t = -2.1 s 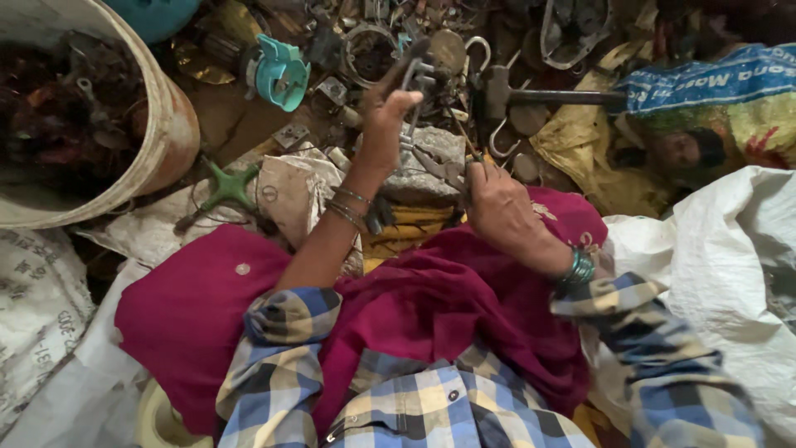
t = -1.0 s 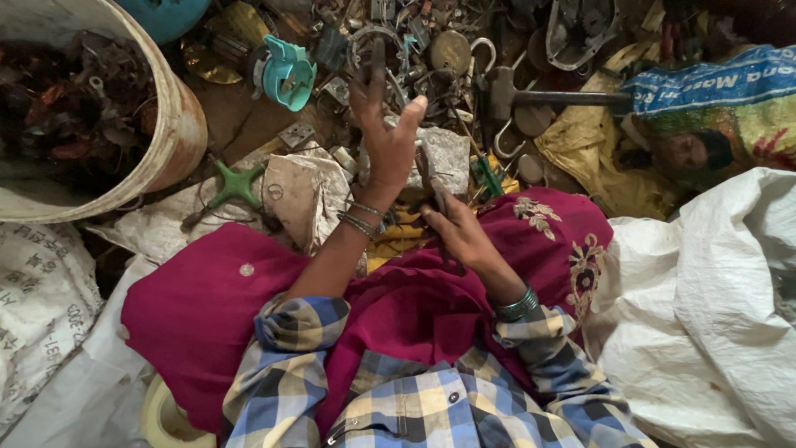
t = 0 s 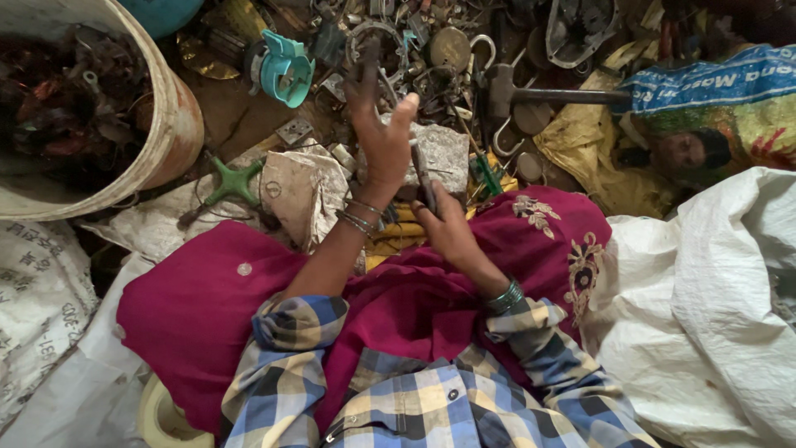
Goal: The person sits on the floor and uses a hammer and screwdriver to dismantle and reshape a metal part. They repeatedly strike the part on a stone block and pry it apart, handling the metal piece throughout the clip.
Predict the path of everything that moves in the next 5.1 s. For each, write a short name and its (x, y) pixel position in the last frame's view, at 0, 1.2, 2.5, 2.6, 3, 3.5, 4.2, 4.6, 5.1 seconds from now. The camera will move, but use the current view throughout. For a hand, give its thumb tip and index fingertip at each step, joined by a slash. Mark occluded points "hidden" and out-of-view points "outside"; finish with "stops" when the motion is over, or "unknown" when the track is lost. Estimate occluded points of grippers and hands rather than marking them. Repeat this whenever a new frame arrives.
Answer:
grey metal ring part: (389, 100) (404, 127) (415, 135) (409, 138) (382, 99) (415, 121) (407, 126) (416, 132) (415, 132)
metal pliers: (425, 184) (455, 158) (436, 176) (442, 172) (414, 203) hidden hidden hidden hidden
green-handled screwdriver with yellowish shaft: (478, 153) (478, 153) (478, 153) (478, 153) (478, 153) (497, 149) (526, 142) (488, 210) (485, 208)
left hand: (411, 97)/(375, 45) (402, 79)/(418, 78) (420, 94)/(420, 91) (426, 101)/(414, 101) (363, 67)/(381, 69) (380, 90)/(414, 83) (386, 91)/(397, 86) (407, 103)/(421, 97) (412, 102)/(427, 101)
right hand: (415, 204)/(417, 197) (450, 176)/(444, 165) (439, 188)/(443, 171) (452, 180)/(456, 157) (423, 218)/(429, 197) (493, 165)/(500, 164) (536, 177)/(543, 159) (521, 249)/(518, 220) (518, 246)/(514, 218)

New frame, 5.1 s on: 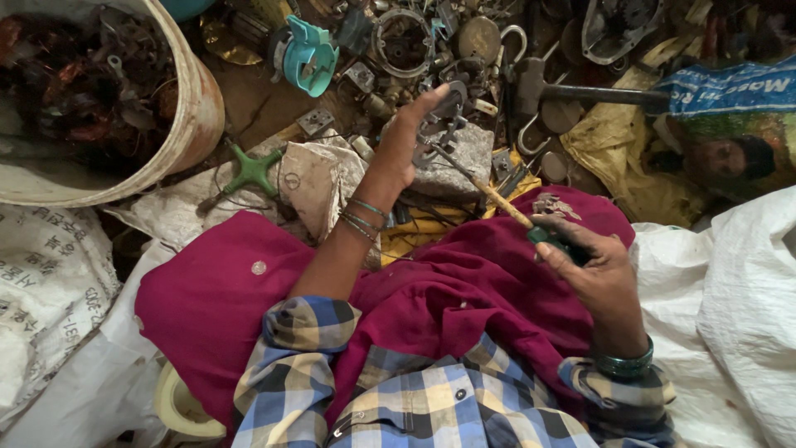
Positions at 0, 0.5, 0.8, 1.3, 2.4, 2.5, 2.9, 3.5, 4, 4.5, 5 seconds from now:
green-handled screwdriver with yellowish shaft: (507, 207) (505, 208) (500, 214) (510, 210) (508, 212) (510, 211) (514, 206) (510, 209) (514, 203) (510, 206) (518, 192)
left hand: (438, 92)/(453, 91) (444, 97)/(455, 90) (456, 116)/(463, 112) (430, 80)/(463, 90) (456, 108)/(468, 111) (459, 108)/(468, 119) (454, 109)/(467, 104) (453, 113)/(466, 107) (444, 113)/(456, 110) (450, 105)/(465, 99) (451, 104)/(464, 97)
right hand: (541, 249)/(538, 220) (542, 251)/(538, 224) (533, 251)/(526, 227) (552, 256)/(549, 224) (550, 262)/(546, 231) (550, 263)/(547, 231) (560, 258)/(553, 231) (550, 246)/(545, 238) (549, 244)/(557, 214) (541, 241)/(548, 242) (540, 223)/(556, 205)

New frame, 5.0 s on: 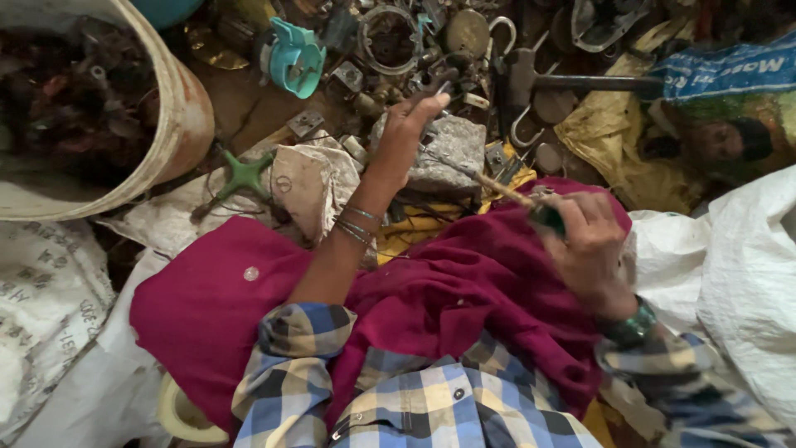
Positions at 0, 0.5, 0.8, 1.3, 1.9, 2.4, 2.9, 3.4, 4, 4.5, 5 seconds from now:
green-handled screwdriver with yellowish shaft: (502, 189) (538, 90) (534, 104) (520, 132) (513, 132) stops
black-handled screwdriver with silver shaft: hidden hidden hidden hidden hidden hidden (506, 179) (520, 152) (536, 152) (521, 129) (506, 118)
left hand: (438, 100)/(452, 91) (408, 81)/(405, 69) (410, 77)/(420, 80) (415, 89)/(421, 83) (417, 89)/(424, 85) (420, 90)/(427, 86) (416, 91)/(422, 92) (419, 91)/(427, 89) (419, 90)/(429, 92) (399, 86)/(429, 82) (399, 83)/(423, 71)
right hand: (533, 217)/(548, 199) (540, 116)/(560, 106) (534, 130)/(550, 118) (526, 147)/(532, 143) (515, 155)/(526, 153) (506, 162)/(521, 159) (506, 147)/(517, 156) (541, 117)/(541, 105) (574, 100)/(576, 88) (544, 117)/(555, 107) (524, 109)/(519, 96)

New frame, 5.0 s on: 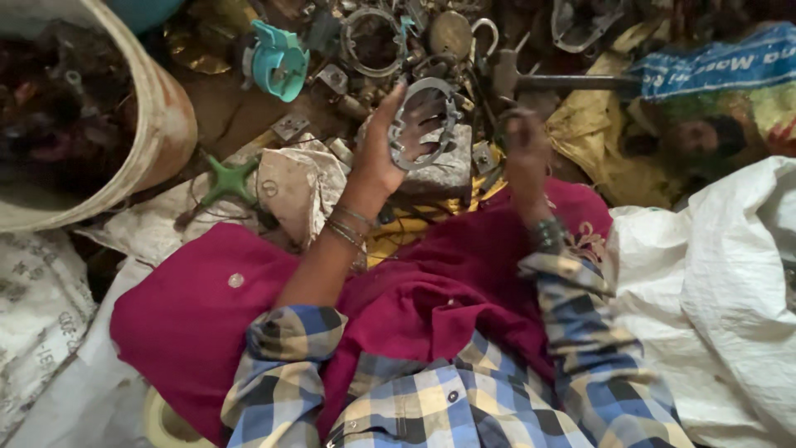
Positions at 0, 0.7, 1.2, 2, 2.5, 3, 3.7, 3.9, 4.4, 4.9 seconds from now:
grey metal ring part: (423, 124) (437, 143) (443, 144) (433, 134) stops
black-handled screwdriver with silver shaft: (498, 127) (483, 242) (470, 239) (471, 235) (470, 218) (473, 240) (470, 218) (473, 222) (479, 222) (470, 226)
left hand: (392, 96)/(415, 83) (419, 107)/(445, 107) (433, 112)/(456, 113) (436, 115)/(453, 106) (431, 120)/(443, 116) (446, 122)/(463, 112) (429, 118)/(450, 115) (430, 117)/(449, 106) (440, 120)/(458, 108) (439, 119)/(455, 100)
right hand: (516, 118)/(510, 105) (496, 281)/(491, 241) (486, 277)/(480, 241) (491, 268)/(477, 237) (490, 253)/(480, 218) (503, 258)/(477, 244) (484, 254)/(477, 213) (482, 254)/(485, 218) (496, 243)/(495, 235) (483, 249)/(478, 242)

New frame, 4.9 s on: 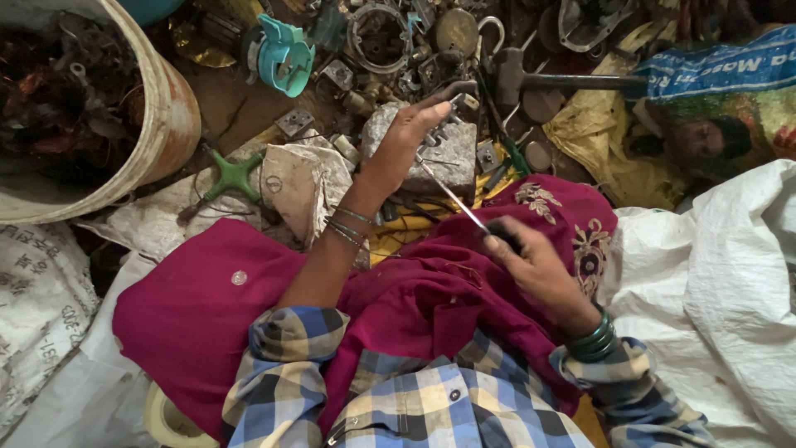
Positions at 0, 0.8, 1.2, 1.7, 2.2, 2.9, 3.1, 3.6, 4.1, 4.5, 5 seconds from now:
grey metal ring part: (438, 124) (445, 130) (445, 132) (494, 103) (492, 103) (469, 128) (450, 149) (424, 114) (433, 115) (429, 116) (446, 120)
black-handled screwdriver with silver shaft: (473, 218) (479, 219) (549, 176) (569, 108) (571, 96) (573, 94) (537, 104) (533, 134) (510, 205) stops
left hand: (443, 109)/(459, 90) (455, 121)/(468, 113) (410, 90)/(452, 94) (426, 98)/(421, 80) (407, 166)/(422, 151) (415, 85)/(445, 101) (414, 101)/(466, 124) (403, 91)/(426, 81) (412, 100)/(441, 94) (410, 101)/(440, 90) (440, 119)/(466, 87)
right hand: (486, 241)/(480, 233) (489, 245)/(493, 221) (507, 218)/(519, 199) (520, 137)/(527, 131) (511, 123)/(514, 118) (500, 136)/(498, 128) (482, 146)/(481, 128) (501, 168)/(507, 141) (501, 247)/(498, 224) stops

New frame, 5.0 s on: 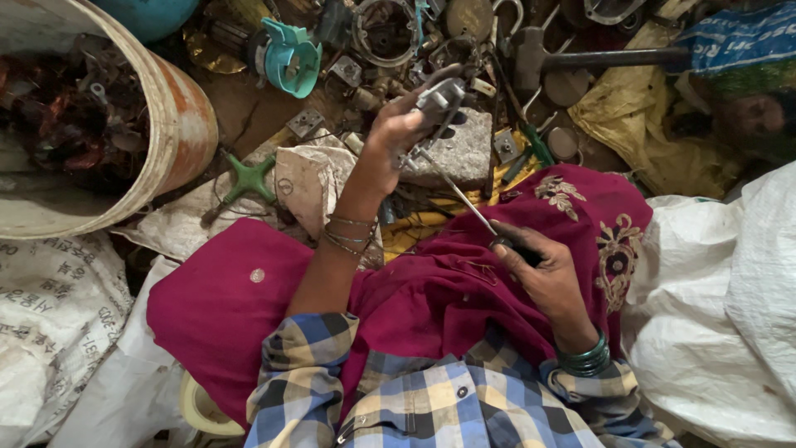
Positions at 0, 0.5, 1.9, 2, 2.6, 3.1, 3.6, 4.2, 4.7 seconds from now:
grey metal ring part: (429, 119) (422, 120) (396, 118) (394, 120) (402, 120) (397, 122) (400, 121) (350, 92) (350, 99)
green-handled screwdriver with yellowish shaft: (525, 127) (525, 127) (525, 127) (525, 127) (525, 127) (527, 107) (524, 195) (550, 112) (547, 115)
black-handled screwdriver with silver shaft: (481, 218) (482, 218) (559, 89) (557, 88) (543, 77) (507, 95) stops
left hand: (418, 121)/(451, 81) (406, 110)/(439, 85) (376, 98)/(391, 92) (370, 95)/(395, 95) (401, 104)/(402, 95) (395, 97)/(393, 88) (399, 94)/(399, 89) (341, 78)/(345, 69) (339, 90)/(346, 82)
right hand: (497, 252)/(495, 225) (501, 254)/(497, 227) (545, 105)/(558, 91) (544, 112)/(564, 94) (547, 108)/(557, 98) (535, 128)/(555, 121) (553, 221)/(558, 196) (564, 146)/(578, 127) (535, 152)/(545, 128)

